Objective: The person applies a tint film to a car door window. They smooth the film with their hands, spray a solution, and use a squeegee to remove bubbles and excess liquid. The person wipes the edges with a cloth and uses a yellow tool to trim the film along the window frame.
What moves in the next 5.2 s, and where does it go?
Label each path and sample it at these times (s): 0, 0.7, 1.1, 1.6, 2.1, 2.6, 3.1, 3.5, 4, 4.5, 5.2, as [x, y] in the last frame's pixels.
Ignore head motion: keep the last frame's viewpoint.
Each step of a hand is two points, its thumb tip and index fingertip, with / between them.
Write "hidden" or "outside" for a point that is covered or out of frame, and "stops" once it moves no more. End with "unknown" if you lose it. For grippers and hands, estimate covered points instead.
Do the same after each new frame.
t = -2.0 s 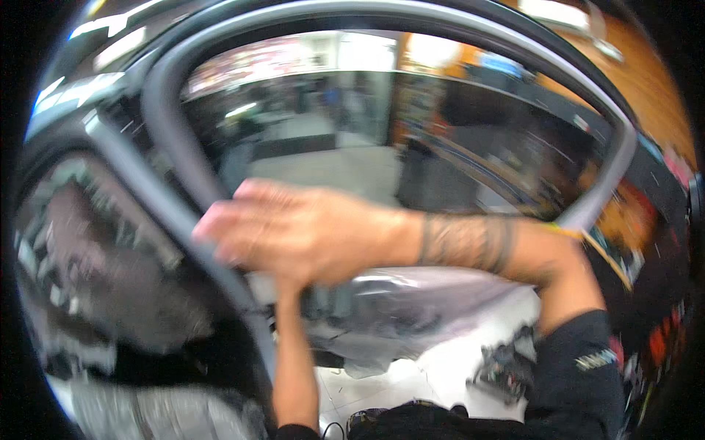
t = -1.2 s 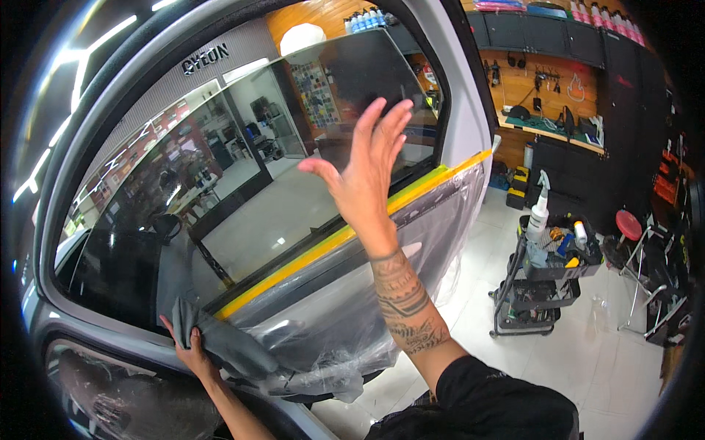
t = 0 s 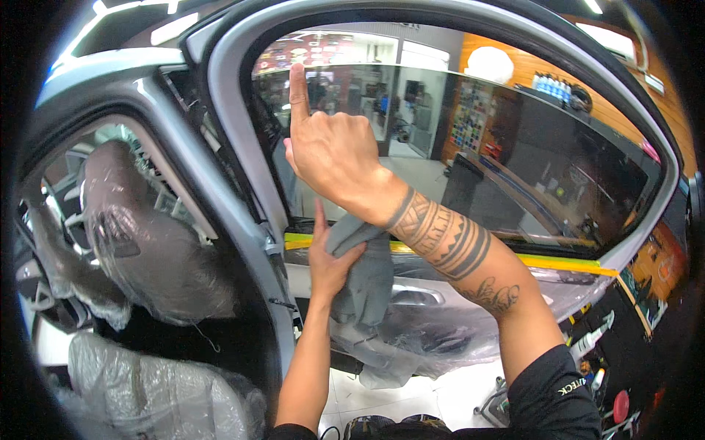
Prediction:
gray cloth: [361, 280] [417, 238] [389, 275] [409, 156] [584, 378] [564, 382] [564, 382] [564, 382] [564, 382] [564, 382] hidden
white spray bottle: [589, 341] [589, 341] [589, 341] [589, 341] [589, 341] [585, 343] [609, 371] [494, 418] [603, 342] [585, 352] [585, 352]
blue squeegee with black handle: hidden hidden hidden hidden hidden hidden hidden hidden [607, 368] [576, 386] [577, 334]
left hand: [363, 245]/[351, 220] [412, 306]/[430, 243] [368, 256]/[368, 254] [291, 254]/[282, 235] [380, 430]/[373, 426] outside outside outside outside outside [378, 355]/[374, 353]
right hand: [294, 145]/[305, 65] [413, 250]/[425, 218] [405, 267]/[403, 261] [461, 208]/[465, 174] [589, 379]/[587, 383] [590, 330]/[600, 322] [612, 370]/[611, 343] [484, 405]/[490, 371] [601, 336]/[614, 331] [574, 397]/[579, 392] [578, 348]/[574, 347]

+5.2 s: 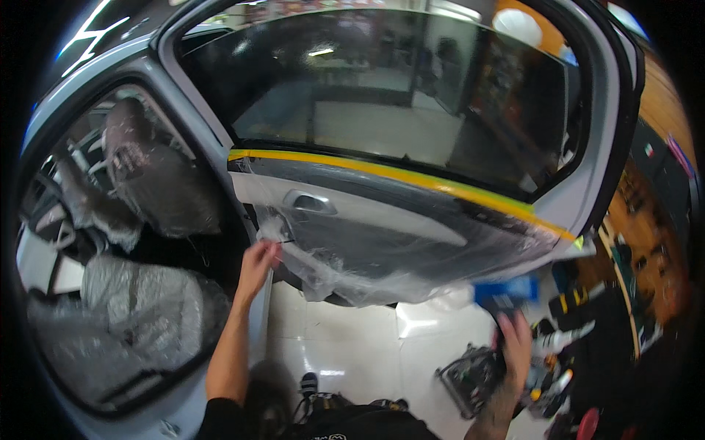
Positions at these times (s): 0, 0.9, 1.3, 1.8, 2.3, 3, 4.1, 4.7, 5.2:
blue squeegee with black handle: [506, 299] [554, 187] [401, 142] [328, 153] [247, 125] [250, 107] [264, 66] [304, 52] [417, 146]
left hand: [274, 249]/[278, 250] [262, 109]/[250, 103] [271, 118]/[263, 107] [179, 91]/[170, 90] [198, 77]/[202, 72] [189, 83]/[196, 76] [189, 81]/[195, 74] [187, 85]/[191, 81] [182, 91]/[185, 88]
right hand: [501, 317]/[499, 316] [548, 205]/[563, 217] [400, 162]/[422, 169] [328, 170]/[347, 173] [253, 141]/[261, 142] [245, 130]/[259, 140] [250, 74]/[268, 99] [298, 72]/[333, 85] [414, 175]/[427, 188]

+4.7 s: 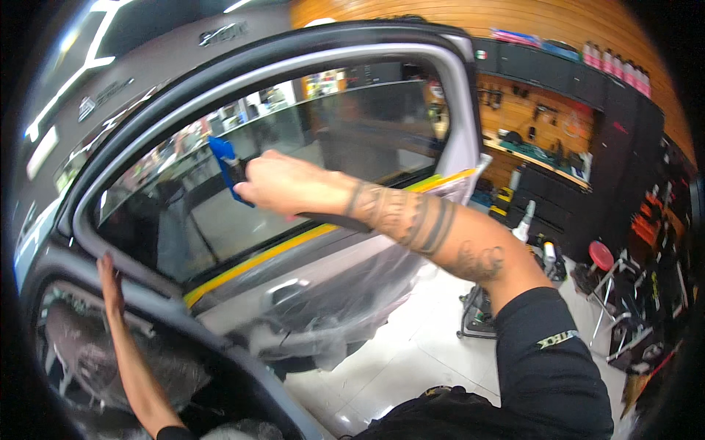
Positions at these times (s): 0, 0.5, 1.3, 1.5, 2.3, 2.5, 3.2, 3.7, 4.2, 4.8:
blue squeegee with black handle: [235, 173] [348, 197] [478, 167] [533, 260] [530, 260] hidden hidden hidden hidden hidden
yellow triangular card tool: hidden [541, 275] [541, 275] [541, 275] [541, 275] [544, 283] [559, 278] [484, 283] [237, 278] [174, 273]
left hand: [104, 260]/[103, 255] [103, 269]/[100, 264] [109, 262]/[103, 256] [290, 292]/[271, 284] [375, 418]/[379, 423] [400, 425]/[398, 426] outside [458, 302]/[451, 311] [248, 354]/[253, 362] [124, 246]/[100, 248]
right hand: [246, 193]/[273, 189] [367, 216]/[377, 218] [498, 188]/[509, 185] [530, 263]/[533, 271] [535, 284]/[535, 278] [543, 297]/[539, 282] [549, 275]/[547, 273] [464, 311]/[464, 312] [250, 280]/[254, 280] [188, 275]/[190, 276]

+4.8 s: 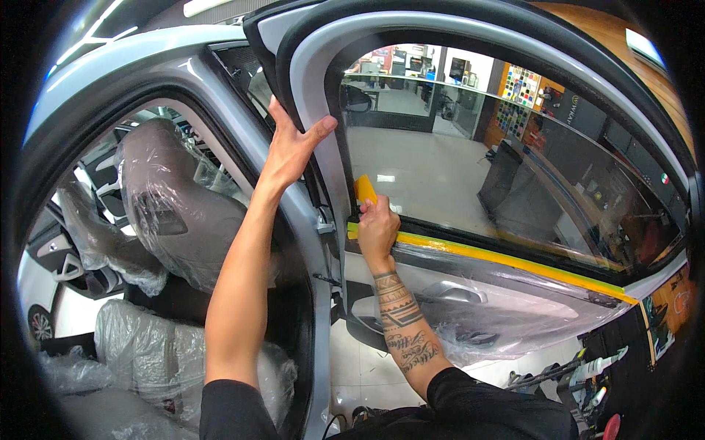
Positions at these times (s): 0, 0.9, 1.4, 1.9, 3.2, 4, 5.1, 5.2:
yellow triangular card tool: [365, 191] [392, 270] [389, 176] [548, 288] [628, 267] [505, 343] [438, 322] [424, 330]
left hand: [335, 120]/[278, 96] [390, 279]/[398, 283] [402, 179]/[410, 189] [547, 278]/[537, 281] [626, 271]/[619, 273] [506, 346]/[501, 335] [434, 332]/[425, 323] [425, 338]/[416, 330]
right hand: [370, 202]/[370, 203] [405, 279]/[429, 249] [547, 296]/[534, 297] [671, 288]/[664, 276] [681, 258]/[667, 252] [679, 254]/[673, 242] [605, 382]/[616, 378] [603, 365]/[615, 366]

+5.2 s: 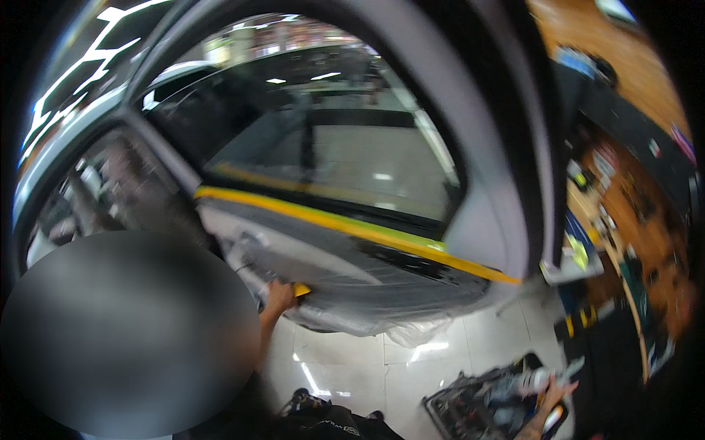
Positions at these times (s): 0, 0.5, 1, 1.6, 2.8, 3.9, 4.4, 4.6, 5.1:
white spray bottle: [540, 381] [557, 383] [259, 376] [435, 405] outside stops
blue squeegee with black handle: hidden hidden hidden [538, 399] [538, 399] [424, 176] [390, 326] [406, 316] [491, 196]
yellow triangular card tool: [300, 290] [310, 287] [324, 293] hidden [524, 382] stops
left hand: [298, 297]/[293, 290] [304, 297]/[299, 290] [316, 303]/[310, 295] [290, 354]/[288, 349] [541, 413]/[541, 402] [398, 198]/[396, 192] [371, 382]/[353, 365] [372, 383]/[382, 365] [209, 314]/[224, 304]
right hand: [557, 378]/[577, 381] [594, 367]/[616, 359] [306, 396]/[336, 347] [437, 399]/[480, 366] outside [589, 160]/[568, 144] [411, 402]/[404, 373] [381, 373]/[381, 354] [419, 230]/[444, 221]

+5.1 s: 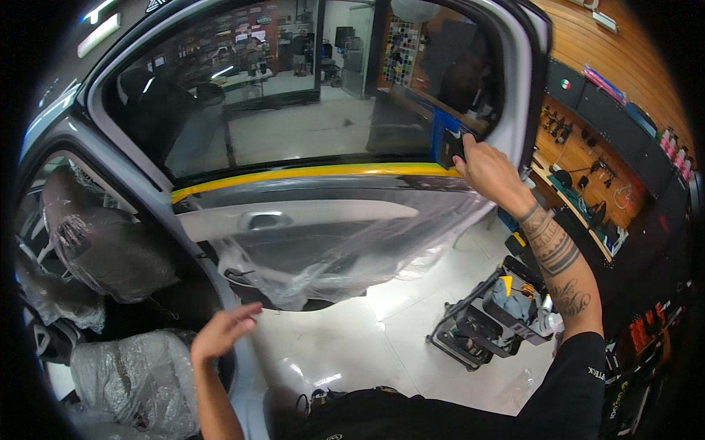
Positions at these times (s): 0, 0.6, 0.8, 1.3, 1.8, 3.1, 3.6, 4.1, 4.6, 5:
blue squeegee with black handle: [451, 141] [169, 165] [168, 239] [264, 336] [346, 312] hidden hidden [504, 286] stops
yellow triangular card tool: [507, 284] [507, 284] [507, 284] [507, 284] [507, 284] [467, 281] [291, 249] [441, 116] [423, 152] [334, 224]
left hand: [253, 325]/[257, 308] [216, 374]/[219, 360] [204, 355]/[209, 342] [268, 339]/[282, 341] [354, 334]/[351, 315] [366, 370]/[365, 359] [283, 270]/[288, 282] [125, 167]/[125, 165] [167, 237]/[163, 224] [330, 225]/[339, 230]
right hand: [455, 161]/[467, 152] [177, 187]/[181, 184] [176, 259]/[185, 250] [434, 167]/[477, 140] [385, 294]/[388, 274] [459, 290]/[458, 288] [305, 254]/[311, 256] [484, 121]/[476, 112] [457, 163]/[453, 157] [351, 247]/[352, 241]

